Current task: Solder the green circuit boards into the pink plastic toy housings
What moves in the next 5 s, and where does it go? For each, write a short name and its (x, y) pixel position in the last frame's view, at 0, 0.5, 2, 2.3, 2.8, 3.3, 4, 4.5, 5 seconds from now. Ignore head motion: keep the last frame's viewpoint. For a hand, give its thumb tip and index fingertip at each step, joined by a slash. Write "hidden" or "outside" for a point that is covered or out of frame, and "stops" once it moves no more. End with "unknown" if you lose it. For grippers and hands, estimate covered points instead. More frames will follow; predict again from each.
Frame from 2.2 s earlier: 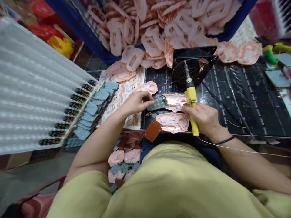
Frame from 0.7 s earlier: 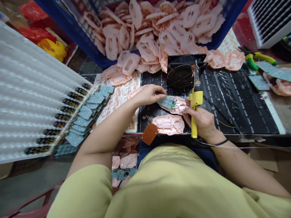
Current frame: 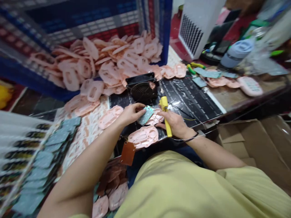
yellow soldering gun: (165, 112) (186, 113) (208, 121) (157, 129) (147, 121) (141, 123) (146, 119) (145, 120) (142, 117)
green circuit board: (145, 115) (166, 112) hidden hidden hidden hidden hidden hidden hidden
pink plastic toy housing: (156, 117) (175, 114) hidden hidden hidden hidden hidden hidden hidden
pink plastic toy housing: (87, 108) (87, 108) (87, 108) (87, 108) (87, 108) (115, 115) (119, 113) stops
green circuit board: hidden hidden hidden hidden hidden hidden hidden (60, 133) (114, 136)
left hand: (147, 110)/(147, 108) (171, 108)/(167, 106) (137, 151)/(136, 139) (133, 145)/(130, 130) (118, 120)/(116, 110) (123, 126)/(120, 117) (40, 137)/(49, 133) (37, 135)/(39, 135) (99, 136)/(101, 139)
right hand: (157, 125)/(157, 114) (180, 119)/(176, 114) (187, 116)/(190, 105) (155, 144)/(148, 138) (146, 135)/(141, 130) (143, 135)/(135, 131) (145, 130)/(137, 127) (143, 130)/(136, 128) (138, 138)/(138, 128)

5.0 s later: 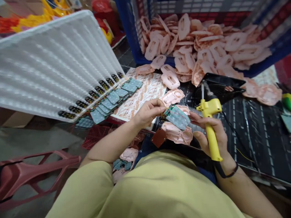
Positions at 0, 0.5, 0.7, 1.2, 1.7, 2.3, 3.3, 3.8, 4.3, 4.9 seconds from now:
yellow soldering gun: (210, 118) (211, 131) (210, 133) (197, 138) (192, 108) (229, 138) (218, 142) (221, 143) (227, 144) (216, 147)
pink plastic toy housing: (183, 110) (183, 110) (183, 110) (183, 110) (177, 113) (182, 116) stops
green circuit board: (178, 117) (185, 134) (184, 138) (167, 134) hidden hidden (156, 111) (156, 111) hidden hidden
left hand: (170, 110)/(162, 111) (179, 130)/(180, 126) (179, 129)/(177, 131) (171, 116)/(164, 113) (169, 111)/(172, 111) (178, 113)/(177, 113) (178, 112)/(177, 113) (178, 112)/(177, 113) (179, 112)/(178, 113) (177, 117)/(176, 119)
right hand: (190, 132)/(196, 124) (190, 136)/(198, 133) (189, 140)/(195, 137) (179, 146)/(184, 143) (184, 116)/(183, 110) (208, 147)/(215, 132) (209, 141)/(216, 133) (213, 144)/(218, 144) (217, 142)/(237, 132) (207, 146)/(212, 146)

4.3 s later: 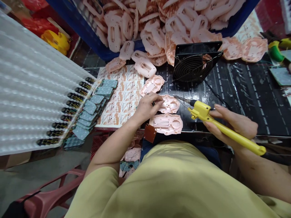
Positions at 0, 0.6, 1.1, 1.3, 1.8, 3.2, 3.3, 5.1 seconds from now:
yellow soldering gun: (212, 121) (203, 127) (206, 125) (210, 122) (206, 124) (194, 112) (194, 111) (189, 114)
pink plastic toy housing: (145, 68) (145, 68) (145, 68) (145, 68) (145, 68) (150, 72) (135, 69) (138, 84)
left hand: (161, 101)/(162, 103) (161, 107)/(161, 109) (162, 108)/(161, 109) (162, 108)/(161, 109) (161, 107)/(161, 109) (139, 72)/(146, 64) (127, 68)/(132, 65) (91, 111)/(95, 102)
right hand: (205, 121)/(218, 107) (195, 129)/(198, 128) (200, 128)/(204, 125) (202, 121)/(212, 108) (199, 126)/(203, 117) (183, 117)/(179, 115) (182, 118)/(178, 116) (182, 117)/(175, 115)

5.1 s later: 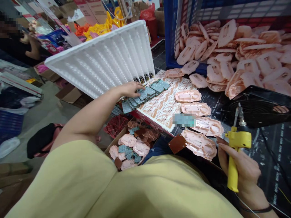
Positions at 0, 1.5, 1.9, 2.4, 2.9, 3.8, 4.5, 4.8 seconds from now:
yellow soldering gun: (236, 148) (237, 147) (234, 141) (244, 146) (243, 147) (244, 149) (256, 156) (255, 155)
green circuit board: (142, 94) (155, 81) (201, 138) (209, 139) (208, 140) (207, 138) (179, 122) (173, 114)
left hand: (141, 95)/(145, 90) (165, 87)/(162, 90) (206, 138)/(207, 131) (201, 135)/(203, 132) (201, 134)/(202, 134) (200, 123)/(200, 103) (207, 112)/(195, 108) (191, 106)/(192, 106)
right hand: (220, 147)/(221, 141) (219, 146)/(219, 143) (210, 144)/(217, 141) (218, 145)/(223, 145) (218, 146)/(222, 146) (218, 147)/(223, 148) (221, 151)/(230, 149) (229, 150)/(233, 150)

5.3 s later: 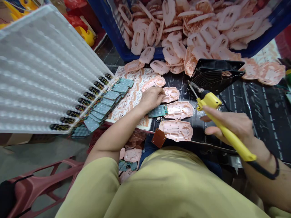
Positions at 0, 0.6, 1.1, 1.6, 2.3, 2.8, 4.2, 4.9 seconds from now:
yellow soldering gun: (217, 116) (200, 111) (202, 106) (202, 105) (207, 98) (206, 102) (207, 99) (188, 90)
right hand: (204, 129)/(205, 109) (191, 112)/(193, 110) (192, 108)/(194, 105) (194, 110)/(195, 105) (198, 99)/(200, 87) (197, 102)/(202, 99) (199, 107)/(209, 86) (185, 102)/(180, 100)

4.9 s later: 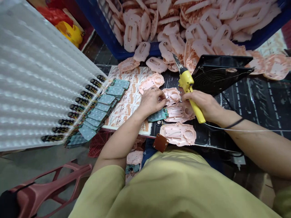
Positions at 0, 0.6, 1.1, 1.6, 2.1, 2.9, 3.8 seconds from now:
yellow soldering gun: (190, 91) (193, 94) (222, 107) (215, 110) (214, 111) (223, 107) (222, 108)
right hand: (188, 104)/(182, 102) (186, 107)/(182, 104) (212, 107)/(218, 89) (205, 111)/(209, 108) (204, 114)/(206, 110) (210, 109)/(215, 106) (209, 108)/(218, 96)

